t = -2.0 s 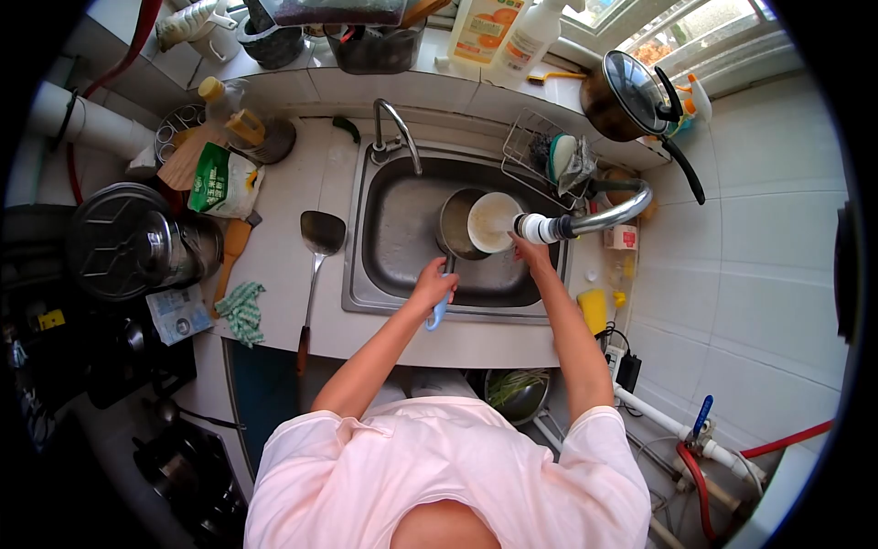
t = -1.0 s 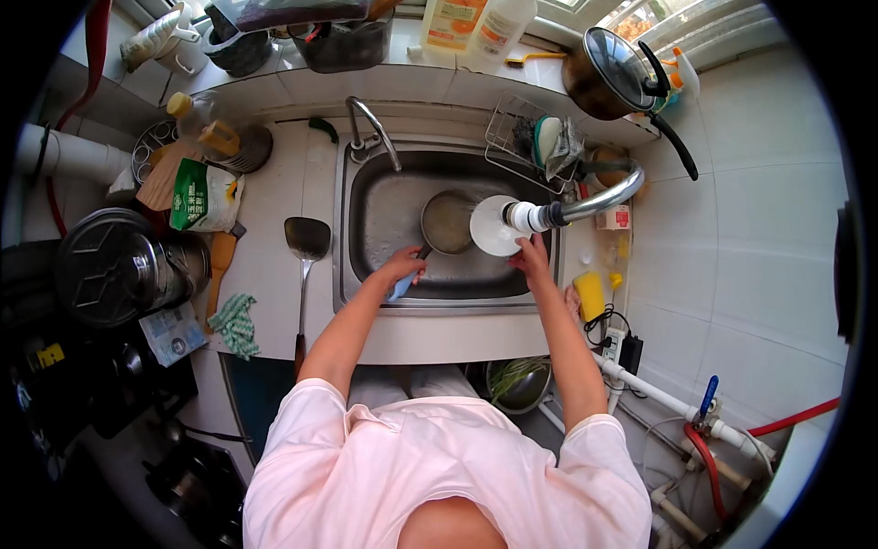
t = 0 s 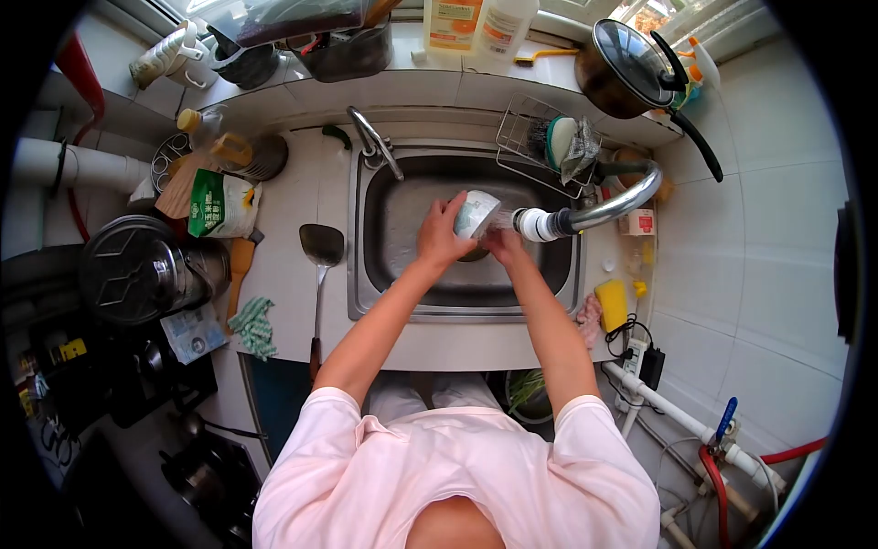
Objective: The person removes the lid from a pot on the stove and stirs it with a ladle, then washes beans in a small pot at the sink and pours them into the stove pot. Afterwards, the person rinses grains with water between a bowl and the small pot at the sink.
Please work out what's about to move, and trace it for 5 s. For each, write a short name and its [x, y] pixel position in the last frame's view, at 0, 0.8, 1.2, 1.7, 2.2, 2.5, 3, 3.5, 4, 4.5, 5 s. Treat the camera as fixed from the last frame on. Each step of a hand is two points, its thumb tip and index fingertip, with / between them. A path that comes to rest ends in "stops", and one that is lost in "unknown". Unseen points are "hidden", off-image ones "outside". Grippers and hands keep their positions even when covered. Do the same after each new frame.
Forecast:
white bowl: [476, 217] [280, 198] stops
small steel pot with blue handle: [469, 247] [469, 247] [469, 247] [469, 247] [469, 247] [469, 247] [455, 229] [446, 231] [388, 280] [338, 382] [289, 455]
left hand: [469, 239]/[464, 196] [271, 223]/[269, 212] [274, 220]/[272, 212] [278, 263]/[277, 257] [378, 316]/[373, 308] [337, 314]/[331, 303] [271, 222]/[279, 221] [266, 239]/[268, 238] [256, 419]/[258, 421] [251, 513]/[251, 513] [263, 535]/[262, 534]
right hand: [496, 210]/[486, 209] [459, 236]/[464, 226] [454, 223]/[459, 212] [475, 250]/[477, 232] [615, 211]/[622, 207] [620, 197]/[626, 191] [438, 247]/[434, 254] [434, 255]/[435, 259] [452, 268]/[458, 274] [424, 312]/[424, 315] [373, 371]/[371, 380]

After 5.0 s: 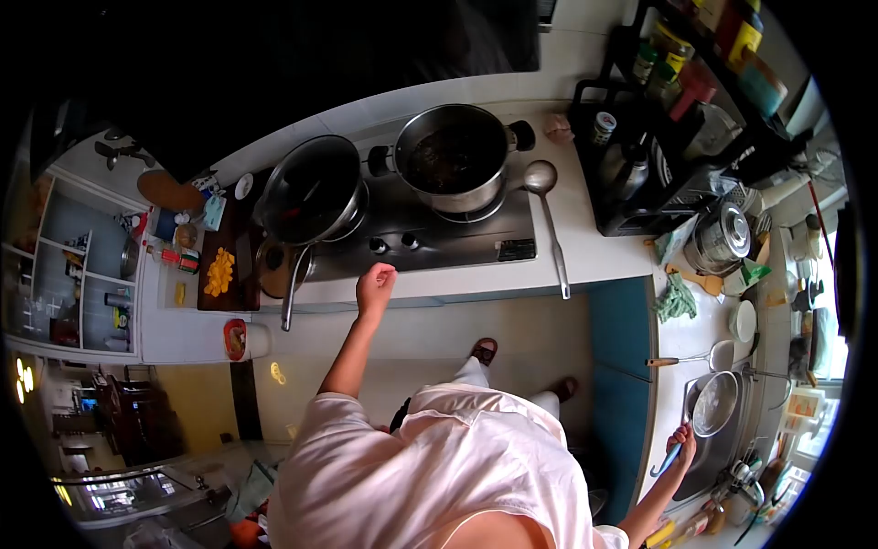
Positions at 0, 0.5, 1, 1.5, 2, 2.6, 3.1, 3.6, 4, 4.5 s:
small steel pot with blue handle: [713, 404] [691, 359] [681, 338] [679, 356] [677, 366] [695, 403] [718, 430] [717, 449] [738, 451] [732, 463]
glass pot lid with black knob: [276, 268] [276, 268] [281, 263] [243, 281] [312, 217] [453, 147] [442, 143] [457, 134] stops
left hand: [395, 273]/[392, 270] [298, 253]/[297, 250] [276, 258]/[265, 251] [232, 269]/[230, 265] [295, 198]/[295, 190] [451, 122]/[446, 115] [450, 125]/[448, 119] [614, 177]/[614, 169] [736, 317]/[724, 301] [732, 315]/[735, 303]
right hand: [691, 422]/[686, 422] [670, 390]/[664, 387] [661, 365]/[654, 362] [657, 370]/[648, 373] [652, 389]/[644, 388] [666, 430]/[658, 429] [684, 452]/[681, 453] [685, 471]/[682, 467] [705, 471]/[705, 466] [701, 479]/[701, 475]

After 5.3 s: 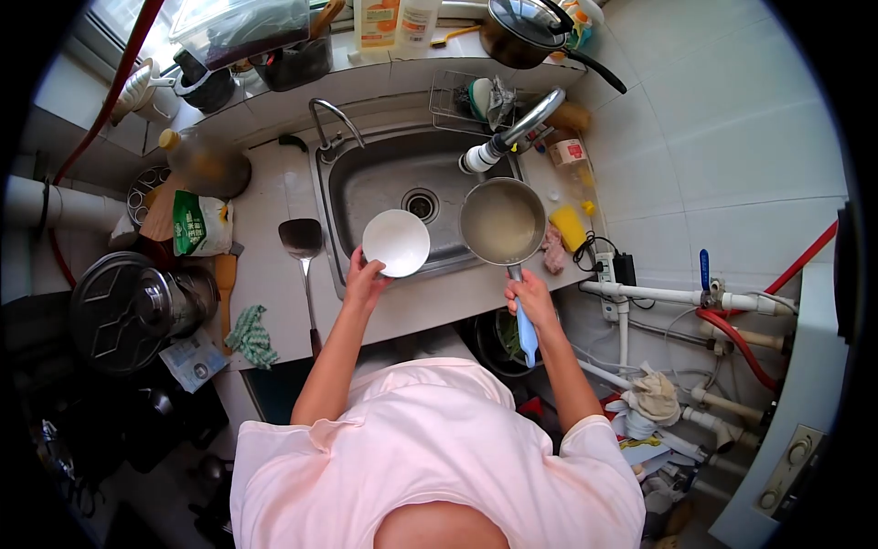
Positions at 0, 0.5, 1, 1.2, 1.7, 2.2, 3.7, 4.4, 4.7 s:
white bowl: [395, 243] [367, 263] [309, 297] [317, 295] [338, 279] [337, 276] [347, 268] [359, 264] [368, 266]
small steel pot with blue handle: [502, 221] [523, 210] [524, 210] [526, 209] [534, 202] [538, 198] [546, 182] [443, 190] [430, 191]
left hand: [382, 267]/[369, 243] [352, 286]/[341, 265] [310, 325]/[298, 302] [316, 323]/[304, 299] [332, 306]/[323, 283] [331, 304]/[322, 281] [342, 296]/[329, 274] [356, 294]/[339, 272] [365, 298]/[345, 277]
right hand: [509, 283]/[508, 277] [532, 267]/[531, 264] [536, 270]/[536, 266] [535, 268]/[536, 264] [540, 264]/[540, 258] [543, 260]/[544, 257] [552, 247]/[554, 235] [465, 224]/[468, 225] [455, 221]/[457, 224]

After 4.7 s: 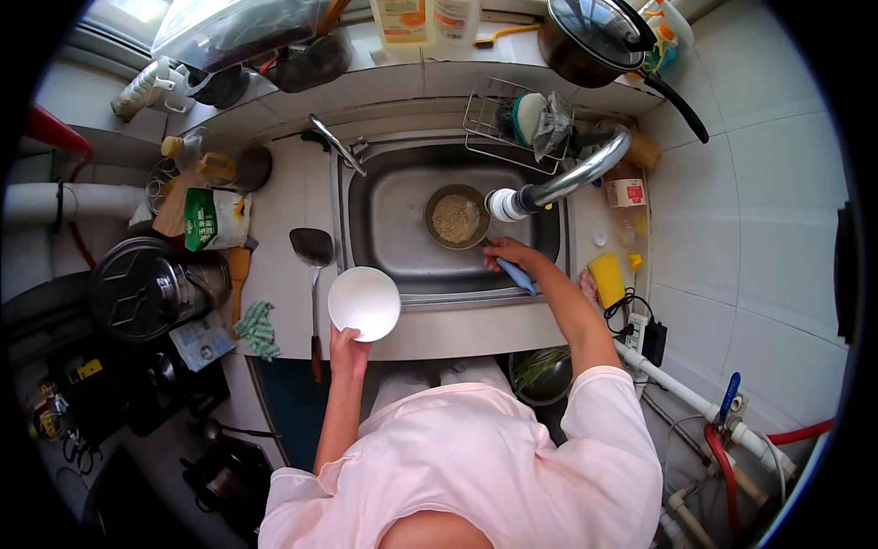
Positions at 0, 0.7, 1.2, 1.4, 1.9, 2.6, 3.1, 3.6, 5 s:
white bowl: [364, 303] [372, 296] [366, 295] [366, 295] [361, 304] [347, 310] [352, 312] [363, 309] [351, 299]
small steel pot with blue handle: [457, 217] [456, 220] [456, 220] [456, 220] [456, 220] [467, 197] [456, 213] [456, 220] [447, 222]
right hand: [483, 250]/[485, 253] [598, 198]/[596, 178] [597, 208]/[603, 176] [596, 213]/[607, 179] [517, 249]/[521, 228] [494, 255]/[501, 260] [492, 257]/[498, 260] [497, 256]/[501, 248] [604, 176]/[604, 174]

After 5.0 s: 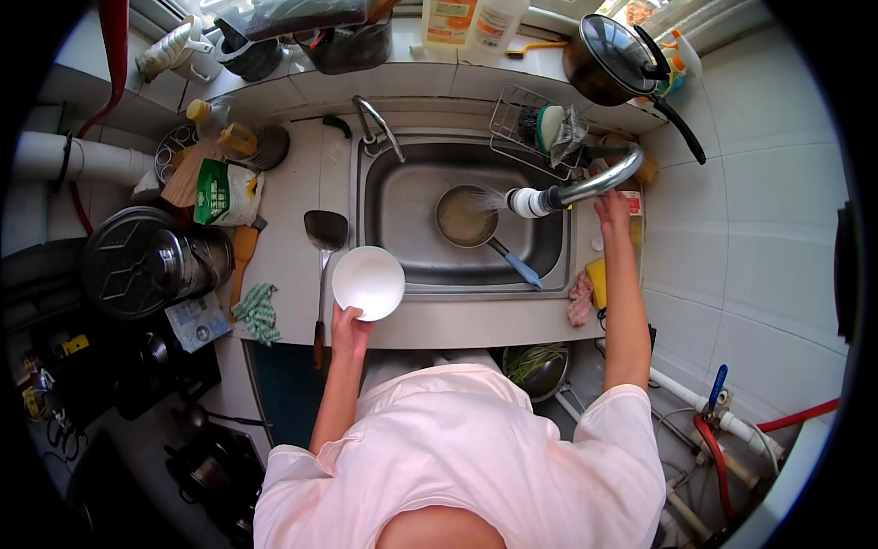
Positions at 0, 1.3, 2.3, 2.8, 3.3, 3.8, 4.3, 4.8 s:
white bowl: [368, 283] [360, 279] [399, 254] [403, 249] [410, 248] [395, 258] [354, 269] [374, 245]
small steel pot with blue handle: [466, 215] [459, 225] [440, 241] [449, 232] [462, 231] [451, 244] [443, 251] [411, 271]
left hand: [360, 312]/[349, 283] [343, 292]/[337, 275] [375, 265]/[373, 244] [376, 258]/[376, 236] [380, 257]/[381, 237] [367, 270]/[368, 247] [326, 283]/[325, 259] [347, 257]/[339, 231]
right hand: [608, 186]/[608, 185] [492, 290]/[487, 281] [471, 347]/[474, 326] [471, 348]/[478, 320] [481, 361]/[493, 330] [474, 366]/[479, 331] [469, 338]/[461, 318] [445, 343]/[435, 330]

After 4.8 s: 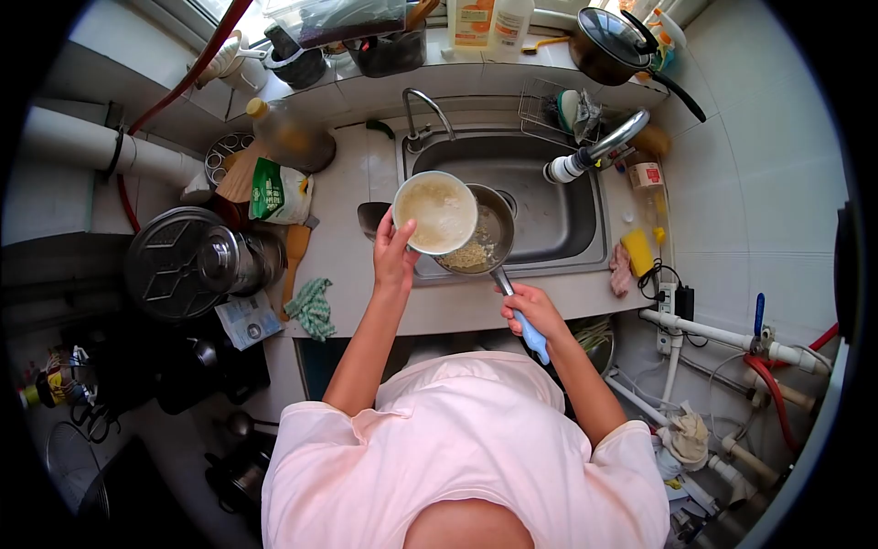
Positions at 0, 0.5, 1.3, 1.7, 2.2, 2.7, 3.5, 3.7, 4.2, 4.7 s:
white bowl: [435, 213] [459, 200] [460, 190] [424, 194] [429, 228] [457, 219] [468, 211] [470, 210] [453, 213] [424, 216]
small steel pot with blue handle: [472, 229] [488, 225] [496, 226] [500, 221] [503, 190] [518, 172] [530, 165] [532, 165] [524, 167] [510, 176]
left hand: [412, 223]/[400, 205] [441, 206]/[423, 185] [454, 199]/[427, 167] [400, 205]/[397, 196] [407, 238]/[401, 226] [433, 229]/[428, 220] [444, 219]/[438, 208] [446, 218]/[440, 208] [429, 222]/[425, 212] [398, 225]/[395, 215]
right hand: [506, 299]/[495, 291] [519, 294]/[510, 287] [527, 295]/[516, 288] [532, 299]/[519, 287] [533, 295]/[527, 273] [542, 281]/[540, 258] [548, 281]/[550, 254] [550, 281]/[554, 251] [546, 273]/[540, 253] [533, 264]/[523, 249]

